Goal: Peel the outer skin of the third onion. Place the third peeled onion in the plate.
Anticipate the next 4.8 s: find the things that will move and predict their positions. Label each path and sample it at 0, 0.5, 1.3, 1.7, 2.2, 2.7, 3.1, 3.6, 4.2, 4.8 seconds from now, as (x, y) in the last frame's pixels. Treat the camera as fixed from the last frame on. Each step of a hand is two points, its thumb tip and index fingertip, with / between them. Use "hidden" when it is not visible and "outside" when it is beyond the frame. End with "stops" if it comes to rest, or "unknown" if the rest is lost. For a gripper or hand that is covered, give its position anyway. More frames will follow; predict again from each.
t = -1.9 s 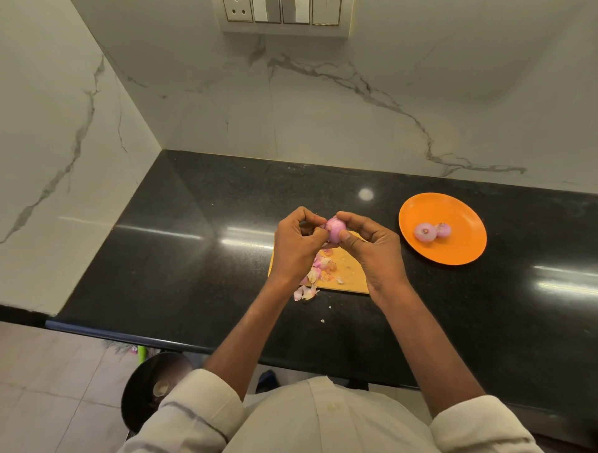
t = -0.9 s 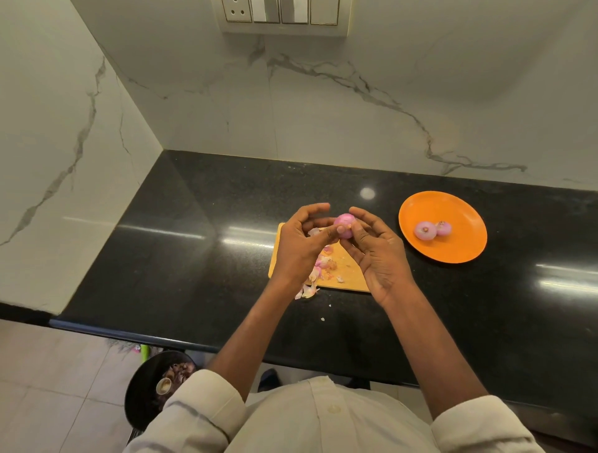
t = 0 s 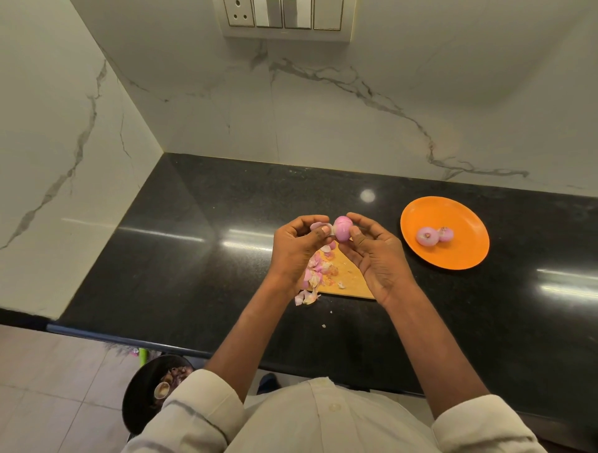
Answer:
small pink onion: (343, 228) (347, 227) (346, 235) (345, 233) (345, 226) (346, 229) (347, 231) (349, 232) (349, 259) (405, 238)
left hand: (327, 231)/(327, 224) (322, 233)/(323, 228) (343, 236)/(335, 233) (338, 235)/(328, 236) (333, 223)/(331, 221) (333, 234)/(333, 233) (335, 231)/(334, 230) (325, 231)/(329, 232) (304, 255)/(310, 241) (375, 256)/(378, 240)
right hand: (350, 231)/(349, 217) (347, 233)/(349, 219) (343, 247)/(340, 222) (338, 245)/(339, 220) (343, 237)/(348, 213) (345, 237)/(348, 218) (345, 244)/(352, 223) (352, 237)/(352, 226) (354, 259)/(355, 250) (413, 238)/(416, 237)

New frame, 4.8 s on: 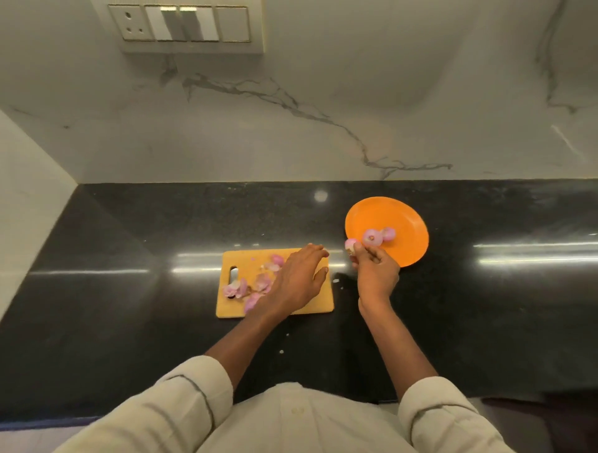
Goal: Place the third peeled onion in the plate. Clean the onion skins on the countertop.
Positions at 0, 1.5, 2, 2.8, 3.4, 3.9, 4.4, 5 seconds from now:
small pink onion: (351, 246) (390, 250) stops
wooden cutting board: (275, 282) (275, 282) (276, 280) (284, 278) (287, 272) stops
large bunch of pink onion skins: (257, 285) (265, 289) (256, 291) (261, 290) (261, 278) (262, 272) (174, 343) outside
left hand: (325, 268)/(327, 250) (264, 307)/(249, 281) (239, 289)/(227, 273) (252, 300)/(246, 283) (242, 278)/(239, 275) (245, 280)/(245, 265) (161, 363)/(157, 357) outside
right hand: (359, 245)/(362, 242) (278, 300)/(274, 266) (281, 286)/(270, 268) (264, 294)/(262, 274) (281, 273)/(279, 262) (272, 276)/(270, 264) (154, 366)/(158, 353) outside

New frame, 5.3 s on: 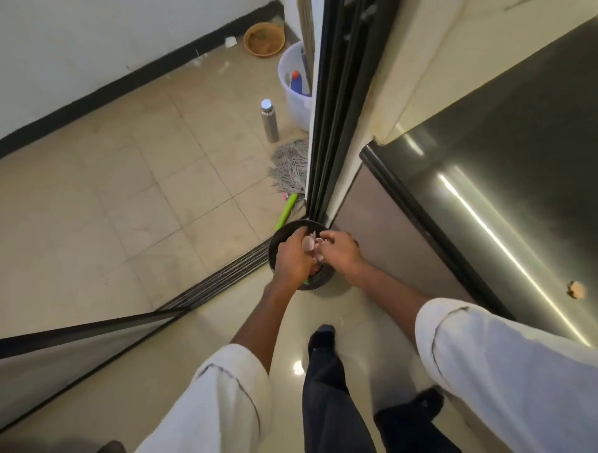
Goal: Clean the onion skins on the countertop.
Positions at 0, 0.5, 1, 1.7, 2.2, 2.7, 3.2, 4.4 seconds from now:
large bunch of pink onion skins: (313, 246) (318, 257) (322, 266) stops
left hand: (312, 253)/(307, 233) (322, 249)/(330, 242) outside outside outside outside outside outside
right hand: (315, 245)/(316, 236) (365, 254)/(354, 245) outside outside outside outside outside outside

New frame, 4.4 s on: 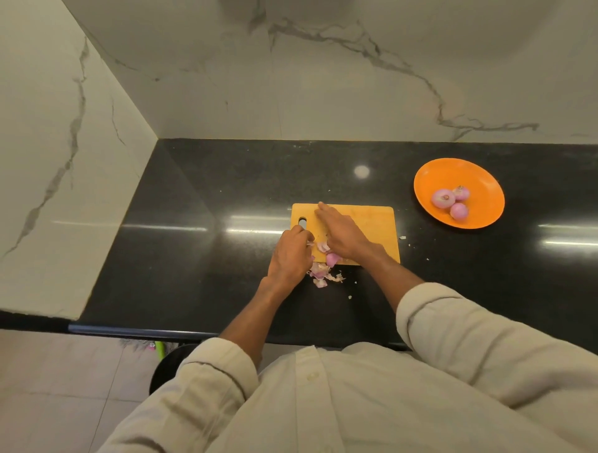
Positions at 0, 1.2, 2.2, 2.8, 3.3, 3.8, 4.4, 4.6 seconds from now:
small bunch of pink onion skins: (325, 264) (312, 270) (314, 269) (255, 250) (171, 338) (177, 362) (192, 375) (192, 375)
left hand: (309, 248)/(311, 237) (307, 287)/(295, 253) (305, 274)/(310, 268) (243, 271)/(241, 263) (116, 386)/(109, 380) (112, 403)/(107, 396) (86, 400)/(90, 389) (97, 355)/(104, 347)
right hand: (331, 239)/(320, 210) (314, 270)/(311, 249) (320, 272)/(312, 264) (247, 269)/(243, 258) (127, 381)/(113, 378) (115, 400)/(109, 393) (107, 371)/(95, 369) (111, 338)/(101, 334)

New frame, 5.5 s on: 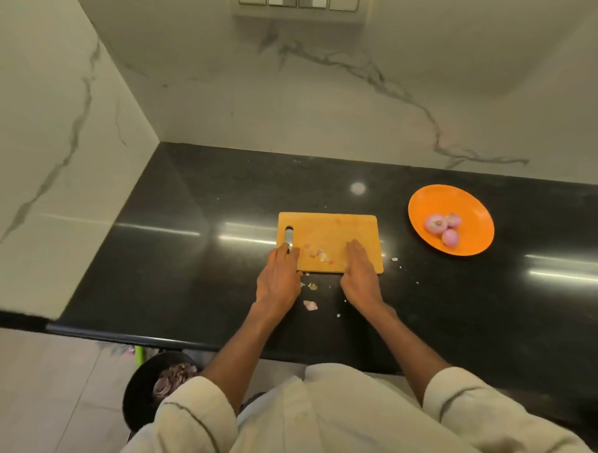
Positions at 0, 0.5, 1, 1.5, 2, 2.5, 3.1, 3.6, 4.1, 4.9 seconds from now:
wooden cutting board: (330, 242) (330, 242) (330, 242) (330, 242) (330, 242) (322, 238) (323, 229) (321, 229) (324, 228) (326, 225)
tiny onion skin scraps: (318, 257) (315, 266) (312, 277) (322, 279) (322, 279) (322, 279) (322, 279) (322, 279) (322, 279) (309, 287)
left hand: (299, 273)/(297, 246) (314, 265)/(304, 236) (297, 266)/(296, 242) (299, 264)/(294, 239) (300, 266)/(305, 239) (304, 276)/(310, 244) (313, 259)/(316, 259) (304, 274)/(306, 260) (296, 284)/(298, 262) (301, 284)/(296, 258)
right hand: (350, 272)/(352, 242) (340, 258)/(344, 234) (323, 246)/(328, 224) (331, 255)/(339, 233) (382, 261)/(395, 242) (387, 290)/(400, 269) (396, 290)/(414, 272) (372, 286)/(389, 267) (343, 283)/(354, 262) (322, 279)/(328, 255)

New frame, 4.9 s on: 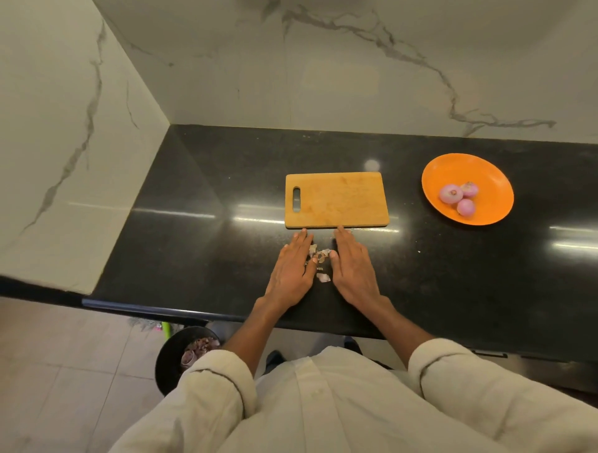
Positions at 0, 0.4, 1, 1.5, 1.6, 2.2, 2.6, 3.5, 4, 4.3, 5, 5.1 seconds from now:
tiny onion skin scraps: (320, 260) (321, 259) (317, 260) (317, 262) (316, 264) (315, 260) (314, 258) (298, 250) (158, 307) (117, 358) (121, 376) (121, 376)
left hand: (313, 258)/(307, 233) (317, 268)/(309, 237) (308, 283)/(305, 238) (309, 285)/(308, 241) (306, 288)/(309, 245) (316, 284)/(312, 254) (310, 269)/(313, 252) (295, 254)/(295, 247) (157, 318)/(153, 310) (118, 365)/(117, 357) (107, 375)/(108, 369) (101, 366)/(102, 363)
right hand: (333, 252)/(339, 230) (342, 251)/(346, 231) (338, 252)/(343, 230) (331, 269)/(331, 243) (330, 277)/(324, 250) (322, 273)/(323, 254) (323, 268)/(316, 253) (303, 251)/(301, 246) (163, 314)/(156, 310) (131, 357)/(119, 357) (131, 353)/(127, 355) (123, 349)/(119, 350)

